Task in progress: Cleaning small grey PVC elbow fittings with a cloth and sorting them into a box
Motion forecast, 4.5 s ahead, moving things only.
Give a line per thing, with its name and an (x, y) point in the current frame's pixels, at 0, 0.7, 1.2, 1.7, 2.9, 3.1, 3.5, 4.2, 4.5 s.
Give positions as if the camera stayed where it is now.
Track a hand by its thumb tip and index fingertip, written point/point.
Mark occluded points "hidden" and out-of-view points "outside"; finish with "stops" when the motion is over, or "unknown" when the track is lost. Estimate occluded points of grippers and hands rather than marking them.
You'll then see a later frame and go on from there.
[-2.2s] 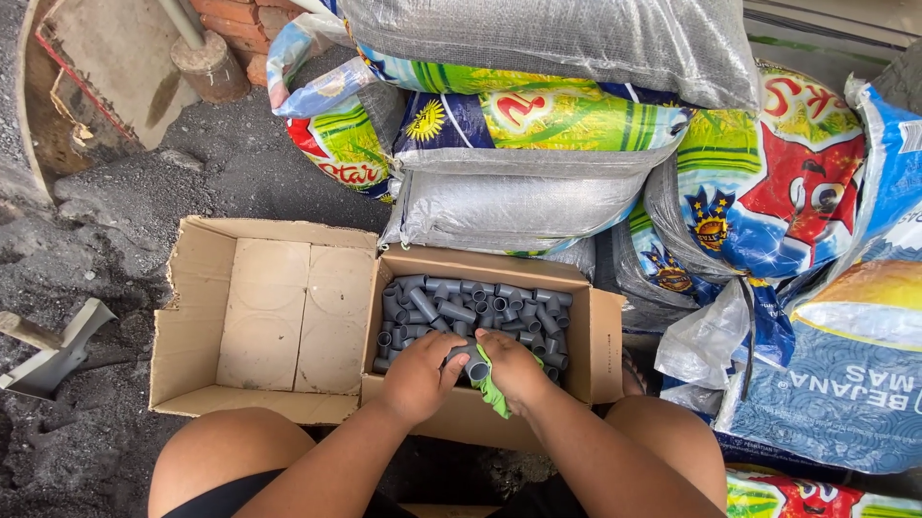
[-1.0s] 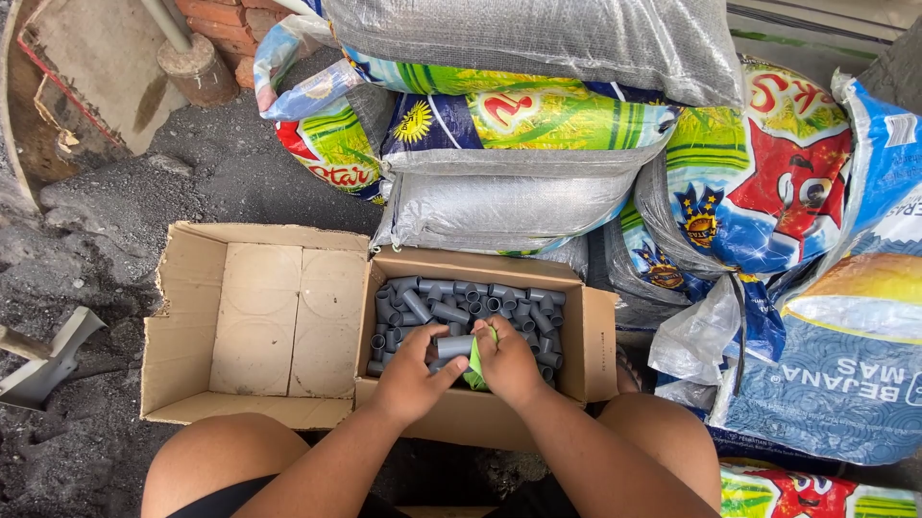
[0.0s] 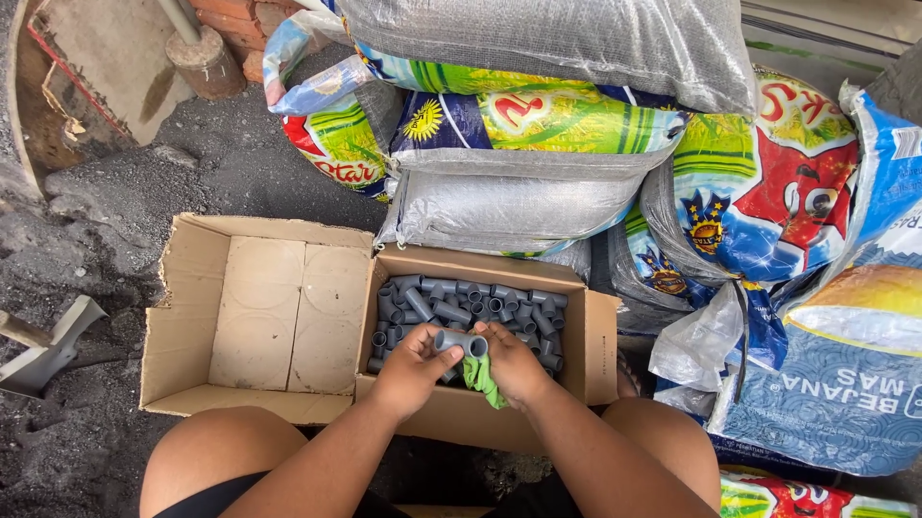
grey PVC pipe fitting: (461, 342) (433, 343) (431, 343) (438, 321) (439, 330) (436, 334) (449, 338) (451, 335) (462, 340)
green cloth: (481, 377) (477, 357) (487, 365) (470, 338) (462, 338) (462, 343) (468, 369) (473, 362) (487, 356)
left hand: (458, 351)/(456, 337) (449, 341)/(431, 342) (454, 348)/(442, 337) (453, 333)/(443, 310) (445, 337)/(445, 317) (451, 343)/(445, 322) (454, 353)/(452, 322) (451, 345)/(448, 311) (456, 350)/(455, 316)
right hand: (481, 324)/(467, 339) (471, 337)/(468, 329) (454, 360)/(454, 319) (470, 325)/(470, 328) (455, 352)/(461, 326) (451, 351)/(451, 322) (467, 338)/(457, 333) (469, 339)/(458, 329) (496, 322)/(488, 318)

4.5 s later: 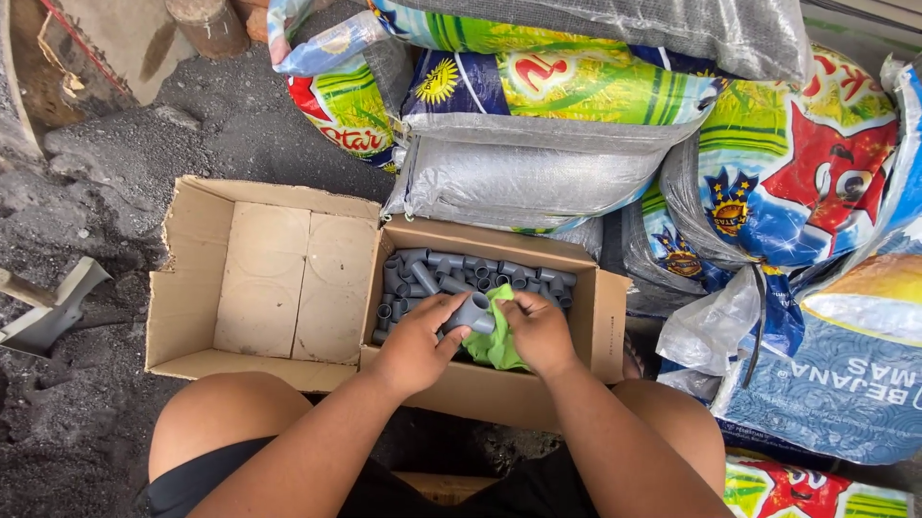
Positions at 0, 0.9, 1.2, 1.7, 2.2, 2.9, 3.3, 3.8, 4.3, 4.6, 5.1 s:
grey PVC pipe fitting: (470, 317) (465, 335) (468, 325) (458, 329) (457, 327) (466, 336) (471, 330) (463, 333) (479, 323) (478, 333) (477, 324)
green cloth: (494, 334) (476, 320) (486, 331) (479, 339) (476, 337) (488, 347) (485, 346) (482, 338) (494, 343) (491, 335) (488, 351)
left hand: (464, 326)/(463, 292) (466, 338)/(472, 315) (462, 334)/(466, 310) (462, 336)/(466, 312) (457, 335)/(470, 307) (468, 325)/(461, 319) (460, 324)/(465, 315) (450, 314)/(461, 355) (467, 333)/(464, 310) (462, 320)/(462, 341) (465, 328)/(465, 323)
right hand: (505, 300)/(496, 296) (478, 322)/(479, 308) (494, 312)/(493, 299) (479, 318)/(467, 312) (479, 327)/(479, 300) (480, 309)/(479, 327) (484, 304)/(479, 323) (477, 320)/(482, 324) (503, 298)/(498, 314) (495, 304)/(491, 320) (495, 303)/(487, 322)

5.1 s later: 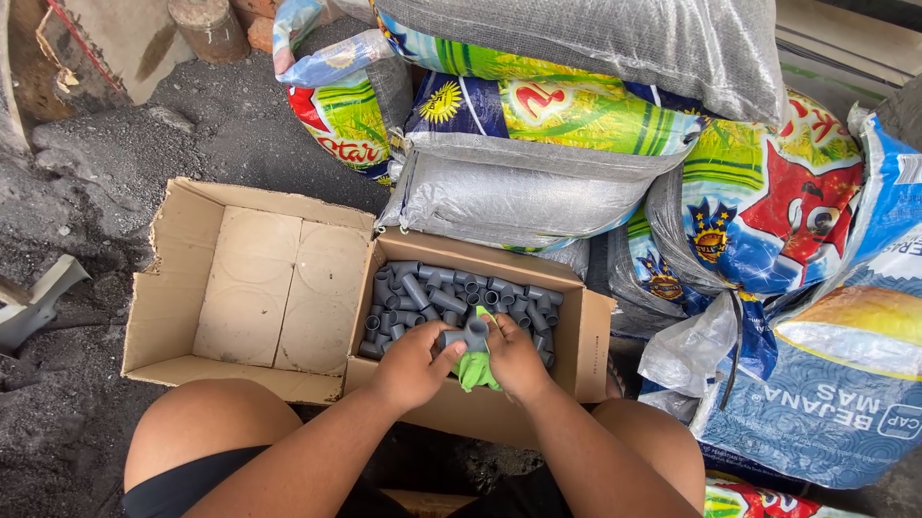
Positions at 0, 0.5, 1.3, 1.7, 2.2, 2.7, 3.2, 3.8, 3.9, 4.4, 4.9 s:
grey PVC pipe fitting: (467, 338) (450, 334) (438, 316) (431, 321) (434, 324) (439, 331) (439, 328) (442, 317) (442, 316) (442, 329) (451, 327)
green cloth: (477, 366) (470, 346) (465, 333) (459, 336) (457, 334) (464, 343) (466, 345) (464, 342) (470, 343) (472, 346) (484, 347)
left hand: (456, 342)/(456, 337) (433, 313)/(435, 352) (442, 324)/(425, 306) (443, 325)/(421, 317) (441, 322)/(424, 327) (442, 321)/(432, 321) (441, 322)/(432, 317) (443, 326)/(431, 328) (444, 327)/(431, 324) (445, 329)/(437, 319) (433, 333)/(441, 316)
right hand: (486, 318)/(477, 336) (468, 332)/(477, 329) (464, 328)/(466, 319) (468, 330)/(462, 315) (458, 337)/(453, 317) (463, 332)/(459, 312) (460, 329)/(461, 324) (465, 328)/(461, 311) (459, 333)/(455, 317) (455, 338)/(460, 319) (455, 344)/(447, 329)

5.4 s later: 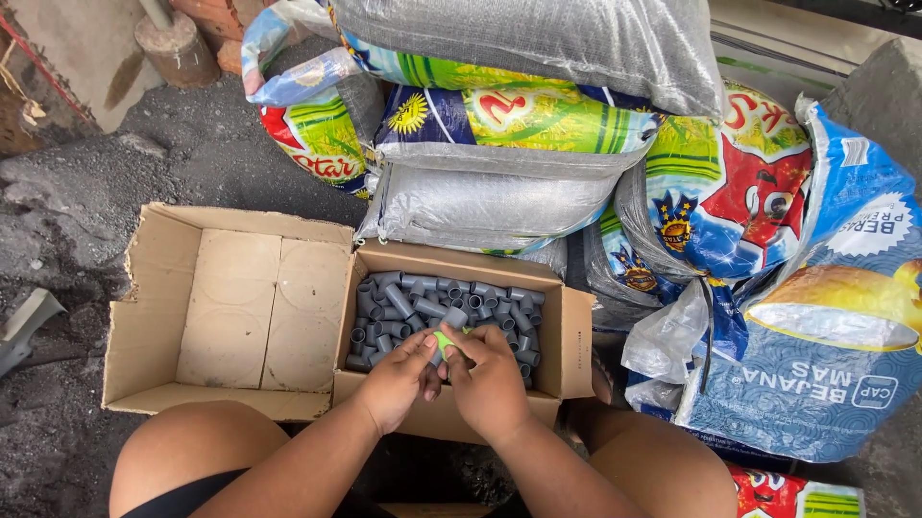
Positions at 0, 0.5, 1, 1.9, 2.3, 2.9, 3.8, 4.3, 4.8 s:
grey PVC pipe fitting: (447, 338) (447, 331) (441, 345) (439, 342) (430, 329) (431, 337) (437, 331) (431, 343) (438, 331)
green cloth: (452, 344) (466, 352) (465, 352) (486, 351) (483, 349) (484, 349) (458, 349) (450, 348) (464, 348)
left hand: (435, 337)/(454, 334) (437, 341)/(448, 324) (440, 349)/(449, 331) (434, 350)/(439, 328) (418, 334)/(427, 328) (429, 346)/(434, 334) (438, 353)/(426, 332) (439, 358)/(427, 339) (436, 349)/(426, 339)
right hand: (453, 351)/(444, 324) (461, 346)/(462, 339) (456, 342)/(457, 332) (439, 362)/(432, 351) (427, 359)/(425, 334) (439, 348)/(435, 331) (464, 325)/(458, 315) (453, 338)/(448, 326) (446, 345)/(444, 332)

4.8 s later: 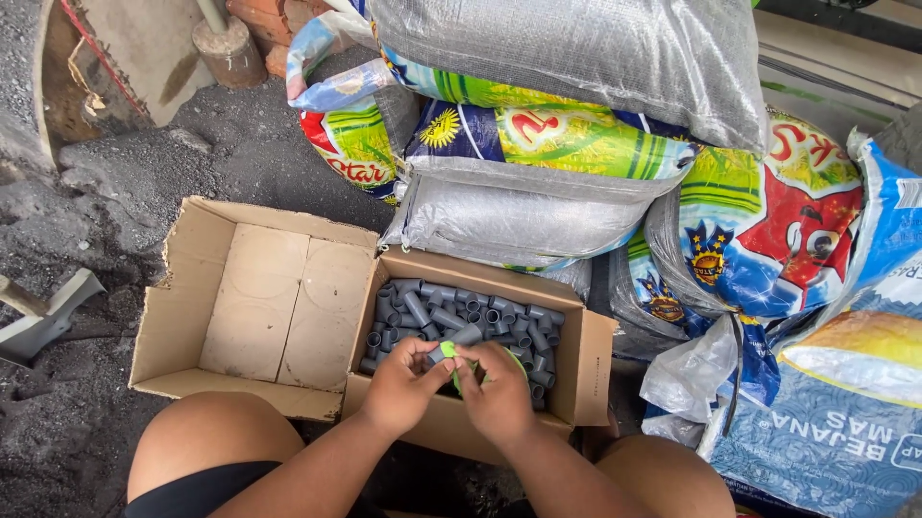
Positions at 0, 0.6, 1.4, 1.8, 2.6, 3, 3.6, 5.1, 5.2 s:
grey PVC pipe fitting: (452, 345) (450, 368) (439, 356) (439, 362) (439, 367) (441, 363) (437, 362) (438, 369) (442, 369)
green cloth: (477, 366) (505, 366) (508, 365) (504, 369) stops
left hand: (449, 363)/(440, 352) (446, 378)/(457, 368) (445, 367)/(443, 355) (446, 371)/(448, 348) (448, 380)/(451, 354) (450, 374)/(450, 360) (442, 364)/(439, 350) (426, 350)/(441, 341) (431, 362)/(446, 342)

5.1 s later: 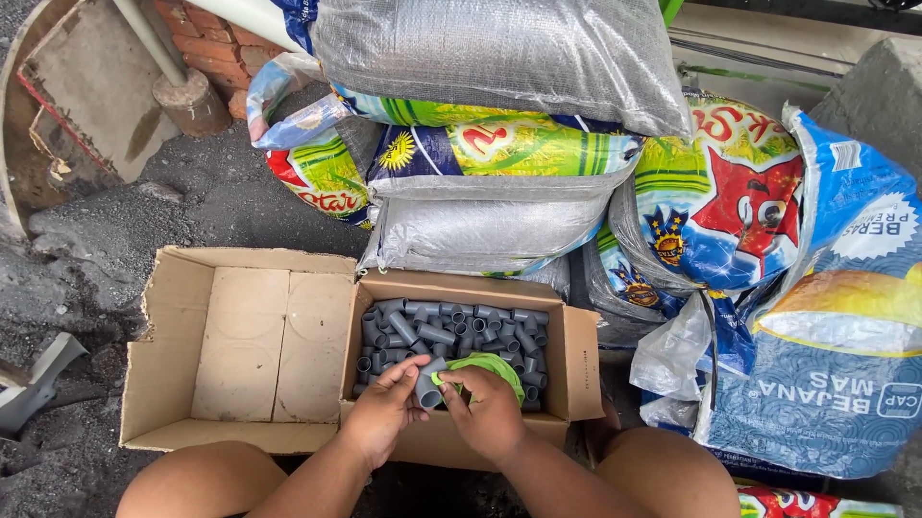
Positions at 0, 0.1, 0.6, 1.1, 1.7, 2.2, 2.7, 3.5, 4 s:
left hand: (415, 368)/(429, 356) (421, 378)/(435, 357) (436, 387)/(439, 405) (425, 379)/(426, 411) (428, 384)/(435, 405) (421, 383)/(432, 392) (412, 377)/(416, 417) (414, 378)/(423, 406) (411, 376)/(423, 403)
right hand: (442, 386)/(439, 375) (444, 384)/(441, 373) (443, 384)/(439, 371) (433, 395)/(429, 381) (442, 385)/(438, 371) (430, 398)/(424, 389) (420, 407)/(418, 412) (423, 404)/(419, 397) (427, 397)/(424, 386)

